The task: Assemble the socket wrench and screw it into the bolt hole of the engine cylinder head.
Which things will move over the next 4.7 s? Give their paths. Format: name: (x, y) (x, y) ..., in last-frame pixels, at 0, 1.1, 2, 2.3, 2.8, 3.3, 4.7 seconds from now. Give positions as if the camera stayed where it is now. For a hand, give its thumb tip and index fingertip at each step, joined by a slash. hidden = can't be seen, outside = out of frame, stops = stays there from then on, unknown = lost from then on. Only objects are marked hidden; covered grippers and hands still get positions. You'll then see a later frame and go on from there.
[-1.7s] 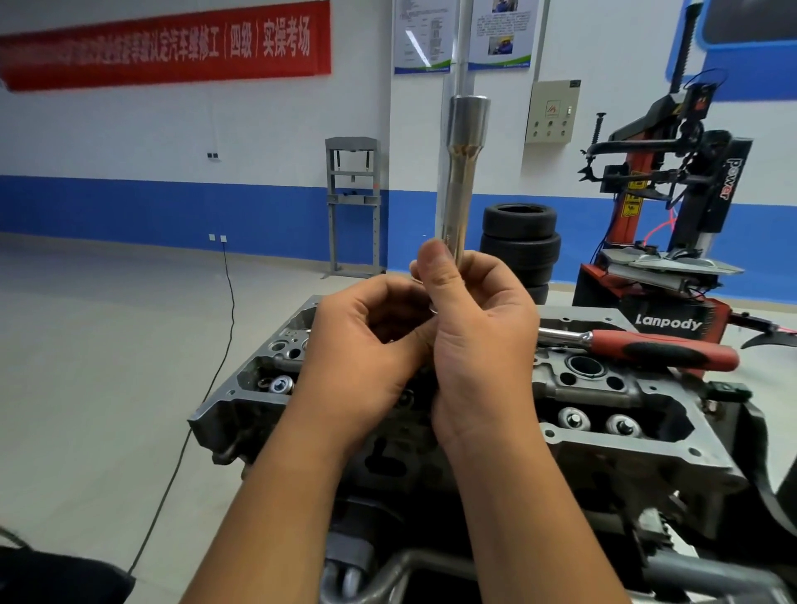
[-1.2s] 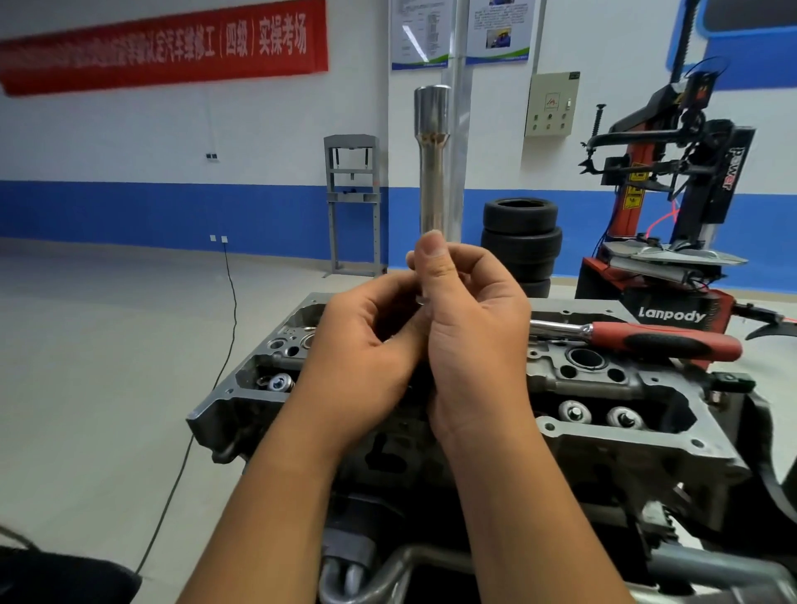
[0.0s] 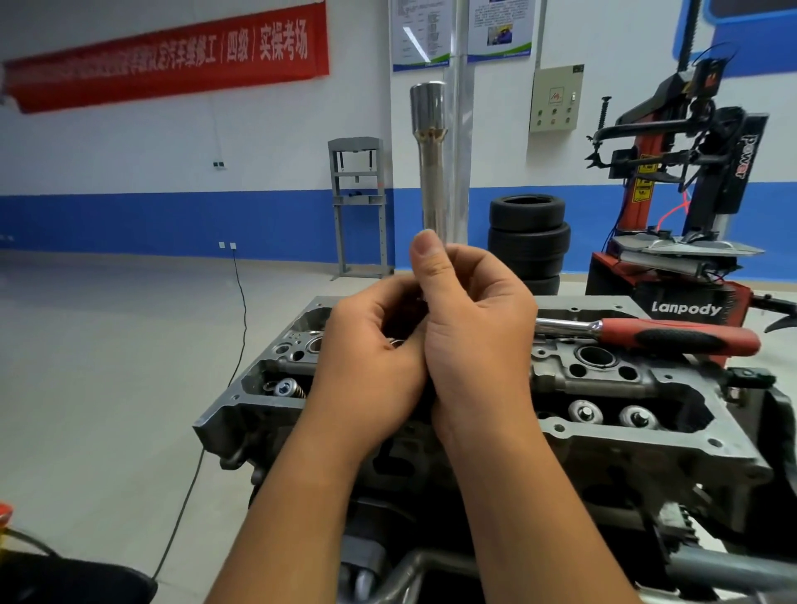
left hand: (439, 311)/(453, 290) (442, 324)/(457, 286) (442, 324)/(439, 291) (426, 304)/(453, 284) (434, 317)/(432, 290) (433, 302)/(446, 284) (431, 308)/(440, 288)
right hand: (416, 238)/(418, 263) (424, 233)/(424, 257) (422, 230)/(411, 260) (443, 225)/(419, 265) (414, 230)/(413, 259) (424, 227)/(405, 264) (412, 238)/(416, 260)

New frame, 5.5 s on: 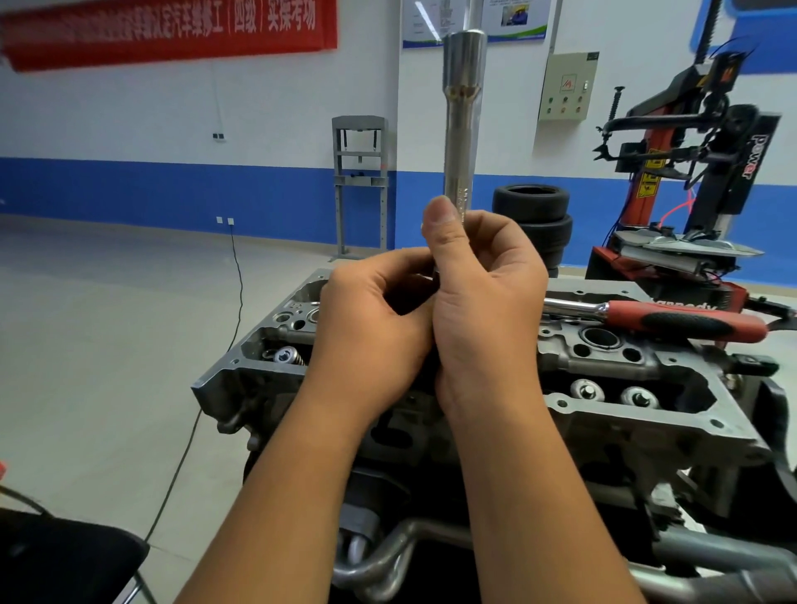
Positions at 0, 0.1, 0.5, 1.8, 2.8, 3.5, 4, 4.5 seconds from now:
chrome extension bar with socket: (457, 156) (458, 156) (441, 158) (440, 158) (436, 157) (453, 157) (453, 158) (442, 162)
left hand: (447, 291)/(462, 262) (446, 281)/(471, 260) (443, 280)/(470, 262) (437, 265)/(462, 251) (442, 274)/(453, 253) (441, 267)/(473, 243) (436, 270)/(461, 248) (442, 279)/(450, 251)
right hand: (429, 204)/(437, 227) (442, 201)/(435, 230) (441, 202)/(428, 228) (449, 198)/(418, 241) (430, 200)/(421, 231) (462, 195)/(432, 238) (433, 199)/(420, 219) (417, 201)/(428, 225)

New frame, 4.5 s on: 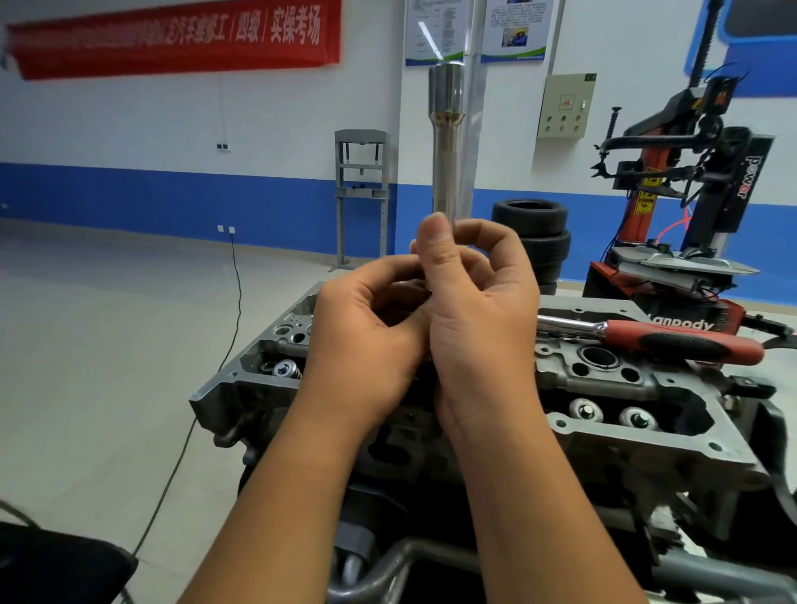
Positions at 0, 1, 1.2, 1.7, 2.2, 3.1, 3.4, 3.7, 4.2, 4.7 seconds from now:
chrome extension bar with socket: (445, 182) (457, 181) (437, 182) (433, 182) (442, 183) (444, 183) (455, 185) stops
left hand: (442, 296)/(451, 269) (452, 305)/(468, 273) (448, 316)/(453, 275) (448, 318)/(458, 279) (450, 312)/(464, 281) (441, 295)/(471, 275) (440, 298)/(455, 277) (451, 308)/(467, 279) (453, 305)/(470, 284) (452, 293)/(482, 282)
right hand: (419, 220)/(430, 243) (454, 215)/(429, 245) (422, 223)/(426, 247) (423, 227)/(434, 250) (426, 224)/(425, 252) (437, 222)/(427, 252) (429, 224)/(433, 250) (433, 219)/(434, 248) (443, 220)/(436, 248) (458, 216)/(430, 243)

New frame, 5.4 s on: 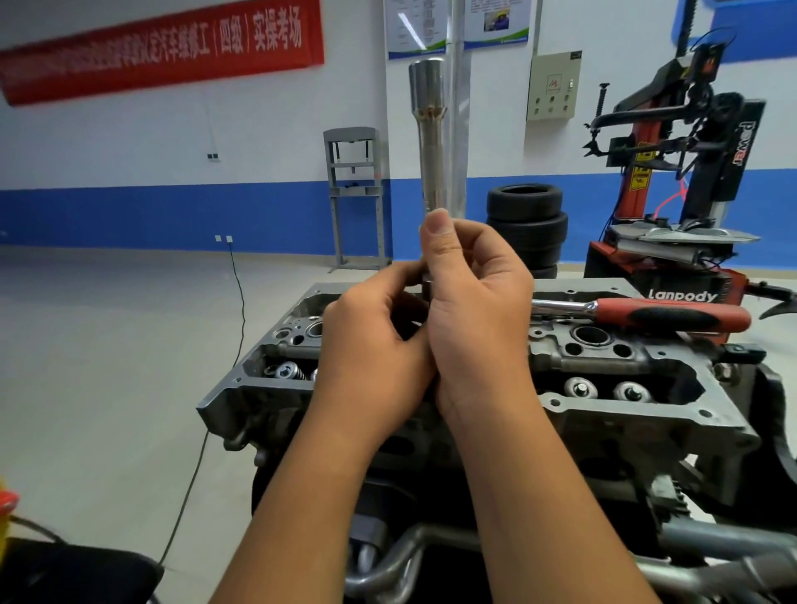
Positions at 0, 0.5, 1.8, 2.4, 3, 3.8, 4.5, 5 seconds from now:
chrome extension bar with socket: (435, 177) (426, 181) (413, 181) (416, 179) (408, 177) (402, 179) (420, 173) (413, 174)
left hand: (440, 310)/(450, 274) (435, 291)/(455, 273) (426, 287)/(432, 272) (425, 281)/(444, 269) (428, 285)/(427, 263) (424, 289)/(425, 263) (432, 290)/(427, 263) (430, 283)/(446, 264)
right hand: (426, 213)/(419, 238) (426, 219)/(418, 244) (409, 218)/(408, 245) (419, 218)/(403, 255) (404, 222)/(415, 246) (391, 233)/(407, 250) (411, 219)/(419, 243) (419, 218)/(409, 249)

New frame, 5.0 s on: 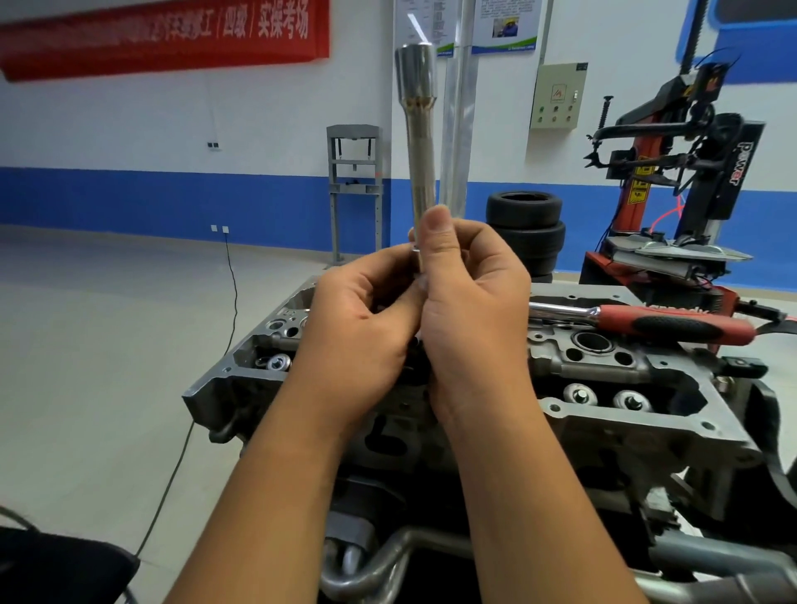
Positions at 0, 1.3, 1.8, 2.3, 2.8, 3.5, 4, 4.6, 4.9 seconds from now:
chrome extension bar with socket: (422, 164) (433, 163) (419, 165) (435, 162) (439, 161) (416, 162) (421, 162) (458, 160) (420, 165)
left hand: (434, 279)/(451, 260) (434, 278)/(450, 266) (426, 277)/(449, 266) (437, 287)/(444, 269) (432, 283)/(439, 271) (421, 266)/(442, 259) (430, 276)/(434, 261) (441, 286)/(447, 267) (434, 285)/(439, 263)
right hand: (426, 210)/(413, 242) (435, 211)/(418, 238) (429, 213)/(422, 239) (419, 213)/(416, 236) (409, 215)/(420, 237) (427, 210)/(404, 243) (426, 211)/(412, 238) (427, 210)/(424, 242) (419, 213)/(420, 239)

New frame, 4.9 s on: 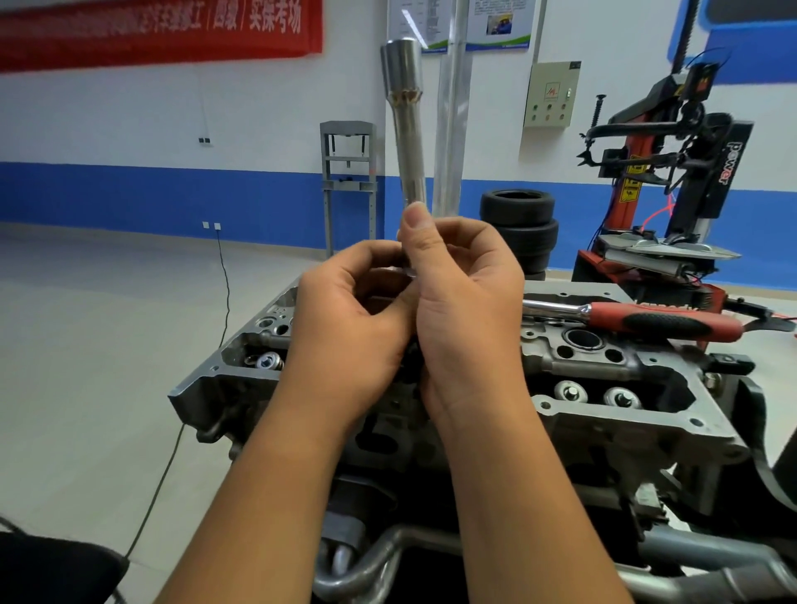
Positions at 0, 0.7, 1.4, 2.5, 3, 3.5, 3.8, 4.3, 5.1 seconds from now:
chrome extension bar with socket: (411, 161) (423, 164) (434, 163) (425, 167) (431, 167) (428, 165) (411, 167) stops
left hand: (425, 282)/(430, 260) (421, 278)/(449, 260) (432, 295)/(441, 257) (423, 275)/(444, 259) (434, 289)/(441, 264) (434, 288)/(431, 272) (417, 276)/(427, 261) (427, 278)/(422, 259) (442, 284)/(427, 263)
right hand: (410, 210)/(411, 236) (420, 215)/(405, 237) (413, 215)/(414, 234) (428, 205)/(400, 234) (413, 208)/(414, 234) (411, 212)/(412, 234) (415, 207)/(397, 237) (420, 202)/(411, 232) (403, 213)/(409, 237)

